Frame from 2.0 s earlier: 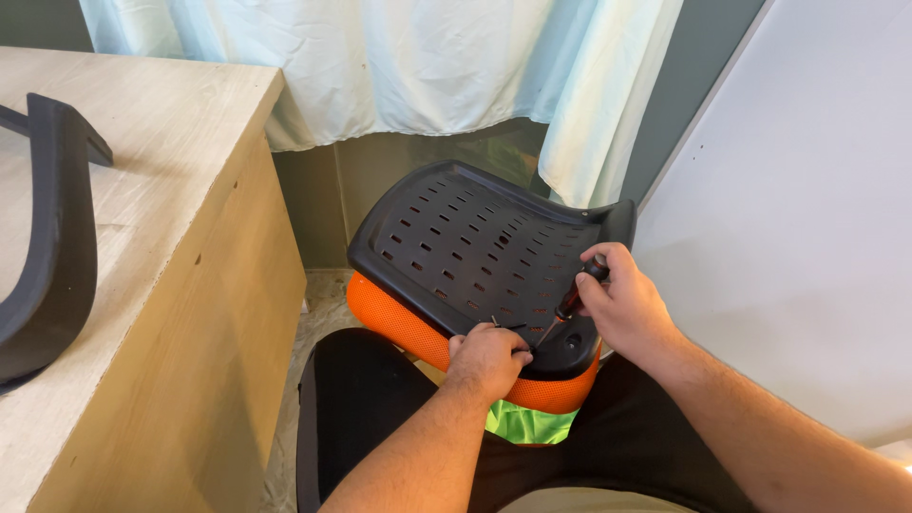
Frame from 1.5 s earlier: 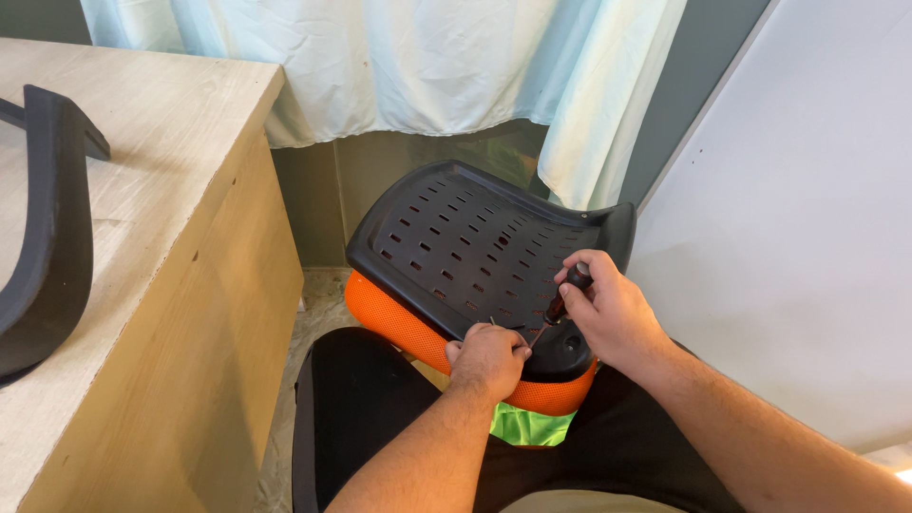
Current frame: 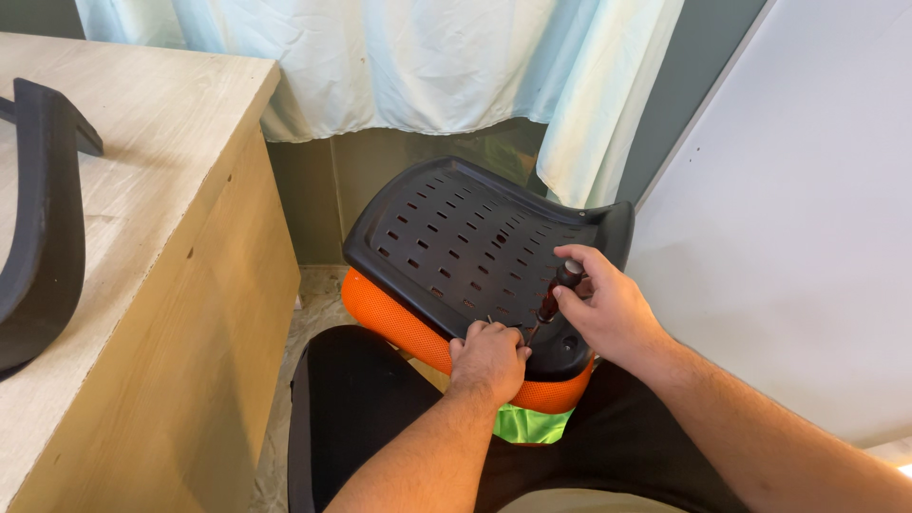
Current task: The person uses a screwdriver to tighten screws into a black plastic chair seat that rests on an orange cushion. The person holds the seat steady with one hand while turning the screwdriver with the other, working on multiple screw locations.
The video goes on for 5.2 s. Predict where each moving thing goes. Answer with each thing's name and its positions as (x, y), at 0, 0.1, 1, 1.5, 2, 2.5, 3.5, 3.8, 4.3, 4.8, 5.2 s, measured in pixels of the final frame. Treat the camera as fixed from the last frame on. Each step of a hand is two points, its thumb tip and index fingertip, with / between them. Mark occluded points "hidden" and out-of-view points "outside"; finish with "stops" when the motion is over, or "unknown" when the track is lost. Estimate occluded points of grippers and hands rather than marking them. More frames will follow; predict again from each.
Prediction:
screwdriver with dark red handle: (553, 299) (554, 299) (562, 300) (561, 301) (556, 304) (552, 306) (554, 296) (565, 296) (574, 296) (571, 298) (549, 295)
left hand: (528, 346)/(519, 347) (529, 346)/(517, 346) (527, 344)/(516, 352) (530, 349)/(517, 355) (529, 343)/(519, 353) (529, 344)/(520, 351) (502, 345)/(472, 336) (482, 337)/(440, 337) (485, 321)/(441, 330) (494, 337)/(470, 306) (522, 338)/(523, 335)
right hand: (561, 292)/(561, 256) (565, 292)/(559, 253) (567, 286)/(566, 262) (566, 289)/(564, 265) (562, 294)/(559, 266) (557, 299)/(553, 270) (561, 283)/(560, 255) (575, 281)/(582, 256) (591, 276)/(596, 255) (586, 278)/(591, 259) (555, 277)/(560, 259)

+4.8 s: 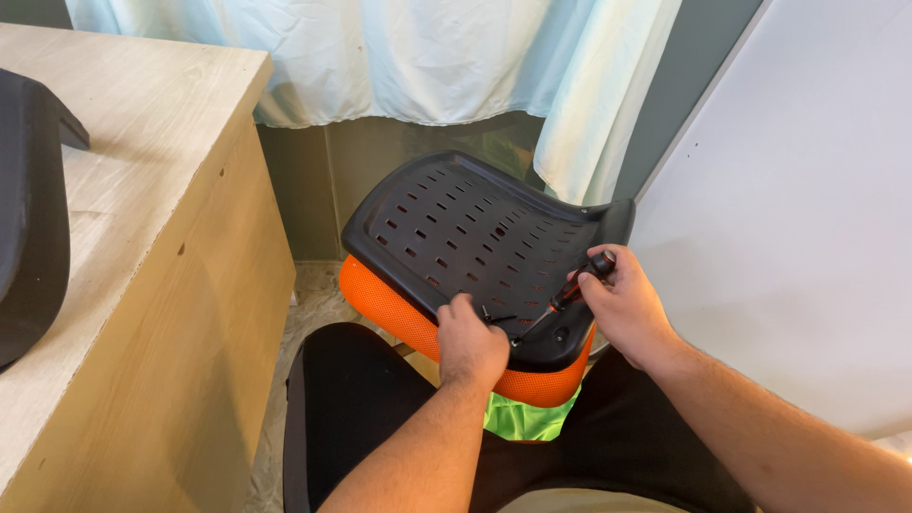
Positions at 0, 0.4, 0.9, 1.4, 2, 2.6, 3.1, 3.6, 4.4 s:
screwdriver with dark red handle: (569, 294) (547, 290) stops
left hand: (491, 333)/(467, 302) (519, 334)/(520, 331) (520, 335)/(515, 335) (522, 333)/(511, 333) (527, 333)/(512, 340) (519, 336)/(512, 340) (511, 343)/(511, 339) stops
right hand: (584, 273)/(589, 254) (553, 273)/(558, 254) (553, 273)/(543, 242) (554, 271)/(549, 234) (551, 269)/(542, 242) (561, 261)/(547, 239) (568, 255)/(544, 238) (556, 260)/(538, 243) (554, 261)/(536, 250)

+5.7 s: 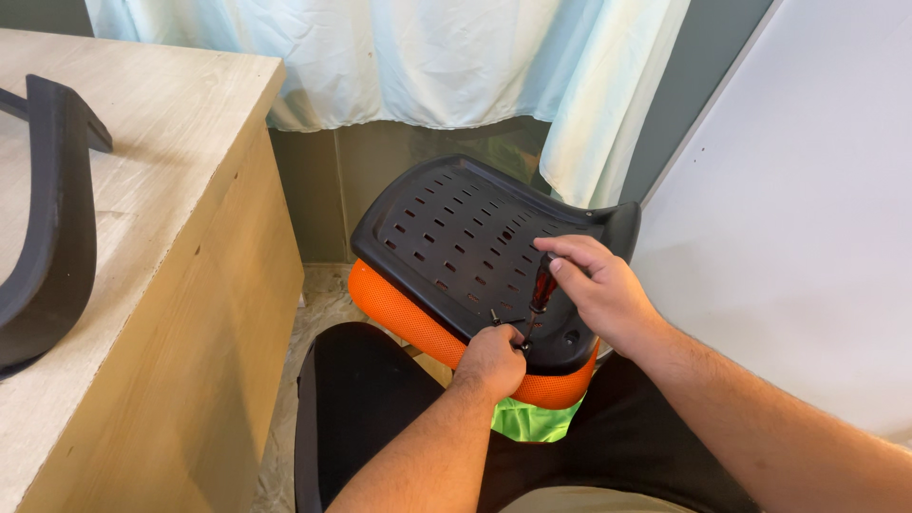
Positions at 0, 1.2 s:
left hand: (516, 351)/(518, 339) (570, 304)/(565, 283)
right hand: (556, 262)/(537, 246) (578, 265)/(555, 250)

